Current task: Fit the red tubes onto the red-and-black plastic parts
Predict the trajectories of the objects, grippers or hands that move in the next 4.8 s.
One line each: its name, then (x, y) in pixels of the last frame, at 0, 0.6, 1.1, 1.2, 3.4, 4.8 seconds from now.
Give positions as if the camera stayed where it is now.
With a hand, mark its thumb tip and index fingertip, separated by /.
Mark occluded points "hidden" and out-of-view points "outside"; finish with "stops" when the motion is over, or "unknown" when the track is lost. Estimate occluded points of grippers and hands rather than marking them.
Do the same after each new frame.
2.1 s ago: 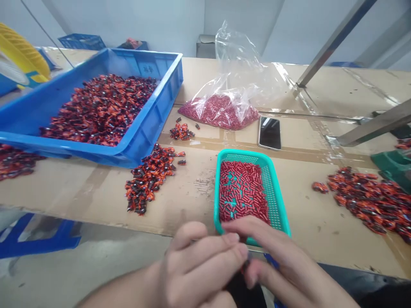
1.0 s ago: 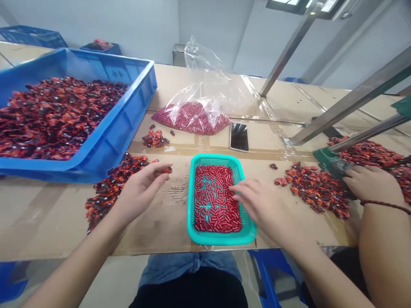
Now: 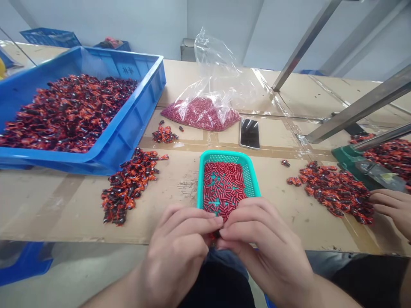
red-and-black plastic part: (215, 234) (238, 245) hidden hidden hidden hidden
red-and-black plastic part: hidden hidden hidden hidden (290, 181) (276, 177)
left hand: (202, 235)/(207, 256) (230, 274)/(231, 275) (153, 170)/(158, 174) (163, 172)/(166, 176) (144, 180)/(157, 178) (205, 229)/(211, 218)
right hand: (221, 235)/(224, 242) (225, 255)/(207, 245) (279, 175)/(286, 173) (267, 185)/(266, 174) (287, 179)/(288, 181) (222, 230)/(219, 234)

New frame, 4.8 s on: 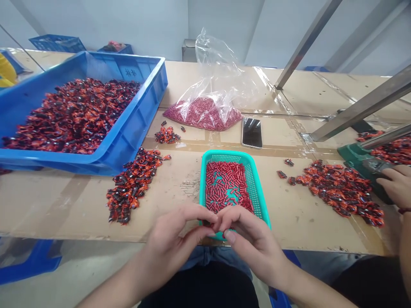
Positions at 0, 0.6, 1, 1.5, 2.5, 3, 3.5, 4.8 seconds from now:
red-and-black plastic part: (209, 225) (212, 232) (212, 231) (217, 236) (225, 247) (240, 225) hidden hidden
left hand: (207, 228)/(214, 217) (203, 250)/(224, 243) (202, 248)/(219, 242) (204, 253)/(228, 251) (223, 244)/(218, 261) (226, 227)/(228, 237) (174, 159)/(174, 158) (211, 227)/(221, 230)
right hand: (225, 229)/(222, 233) (221, 232)/(216, 238) (221, 234)/(219, 240) (217, 236)/(216, 213) (231, 246)/(209, 247) (244, 219)/(228, 221) unknown

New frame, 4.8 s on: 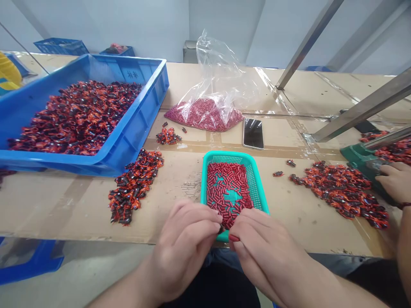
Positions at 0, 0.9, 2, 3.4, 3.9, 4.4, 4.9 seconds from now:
red-and-black plastic part: (220, 228) (230, 245) (241, 250) hidden hidden hidden hidden
red-and-black plastic part: hidden hidden hidden hidden (188, 193) (200, 224) (215, 237)
small red tube: hidden hidden hidden hidden hidden (226, 210) (220, 233)
left hand: (213, 228)/(223, 231) (216, 244)/(228, 256) (225, 274)/(224, 287) (168, 166)/(165, 165) (191, 197)/(187, 189) (200, 228)/(196, 222) (206, 232)/(212, 246)
right hand: (236, 239)/(237, 255) (238, 240)/(247, 261) (241, 255)/(265, 285) (280, 182)/(285, 175) (230, 202)/(228, 206) (229, 213)/(230, 214) (226, 239)/(221, 242)

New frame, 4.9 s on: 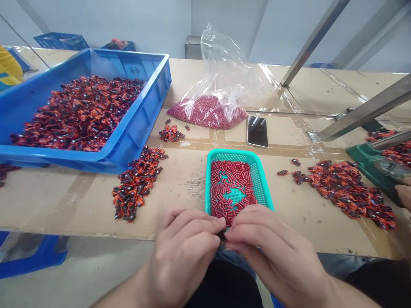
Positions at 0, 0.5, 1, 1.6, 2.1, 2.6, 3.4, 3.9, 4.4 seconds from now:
red-and-black plastic part: (222, 235) (242, 269) (304, 178) hidden hidden hidden hidden hidden hidden
red-and-black plastic part: hidden hidden hidden (185, 180) (203, 211) (218, 234) (239, 268) hidden hidden
small red tube: hidden hidden hidden hidden (224, 201) (226, 235) hidden hidden hidden
left hand: (212, 230)/(219, 245) (235, 278)/(236, 276) (169, 158)/(169, 162) (197, 182)/(197, 182) (213, 218)/(207, 213) (222, 237)/(219, 231) unknown
right hand: (233, 237)/(228, 240) (233, 285)/(217, 279) (293, 181)/(301, 180) (223, 207)/(219, 207) (228, 201)/(228, 204) (231, 236)/(238, 248) (233, 276)/(222, 257) unknown

